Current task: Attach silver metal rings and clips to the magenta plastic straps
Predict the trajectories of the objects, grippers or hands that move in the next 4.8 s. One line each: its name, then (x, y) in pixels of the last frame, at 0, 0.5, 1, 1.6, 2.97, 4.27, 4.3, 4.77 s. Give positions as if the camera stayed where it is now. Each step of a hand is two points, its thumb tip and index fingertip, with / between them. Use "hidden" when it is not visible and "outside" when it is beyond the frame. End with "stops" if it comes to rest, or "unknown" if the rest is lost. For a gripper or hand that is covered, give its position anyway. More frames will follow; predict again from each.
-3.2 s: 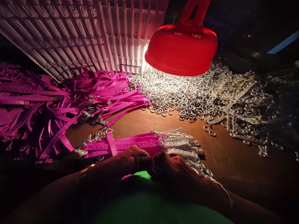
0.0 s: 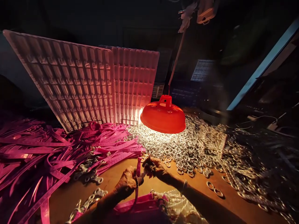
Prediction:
magenta plastic strap: (137, 184) (128, 181) (129, 186) (131, 190) (130, 185) (140, 191) (140, 191) (128, 194)
silver metal chain clip: hidden hidden (148, 142) (146, 160) (141, 164) (158, 176) (158, 176) (153, 165)
left hand: (144, 179)/(140, 179) (136, 162)/(137, 168) (139, 161)/(139, 171) (140, 163)/(143, 167) unknown
right hand: (145, 163)/(146, 165) (148, 137)/(144, 136) (149, 143)/(149, 145) (149, 165)/(146, 164) (143, 162)/(144, 165) (148, 158)/(149, 162) (147, 158)/(148, 162) (150, 178)/(148, 169)

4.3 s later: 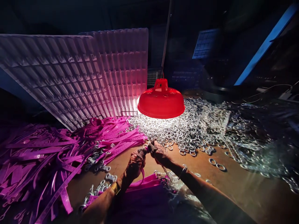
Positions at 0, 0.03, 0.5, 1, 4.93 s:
magenta plastic strap: (143, 174) (143, 174) (130, 178) (112, 210) hidden
silver metal chain clip: (159, 159) (159, 159) (152, 151) (162, 211) hidden
left hand: (148, 150)/(143, 156) (148, 150)/(143, 156) (152, 150)/(148, 158) (164, 218)/outside (142, 149)/(144, 155)
right hand: (148, 145)/(150, 148) (148, 145)/(150, 149) (150, 162)/(148, 155) outside (153, 140)/(154, 140)

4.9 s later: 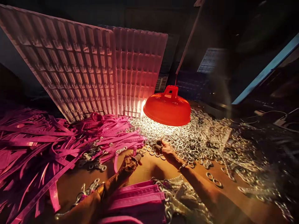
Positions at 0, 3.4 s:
magenta plastic strap: (117, 162) (136, 173)
silver metal chain clip: (158, 144) (150, 148)
right hand: (154, 145)/(155, 145) (148, 149)/(150, 152)

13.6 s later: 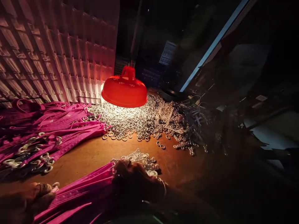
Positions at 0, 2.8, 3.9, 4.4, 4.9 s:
magenta plastic strap: hidden (84, 166) (91, 147) (81, 171) (85, 164)
silver metal chain clip: hidden hidden (102, 135) (105, 138) (112, 136)
bundle of magenta straps with chains: (96, 190) (89, 181) stops

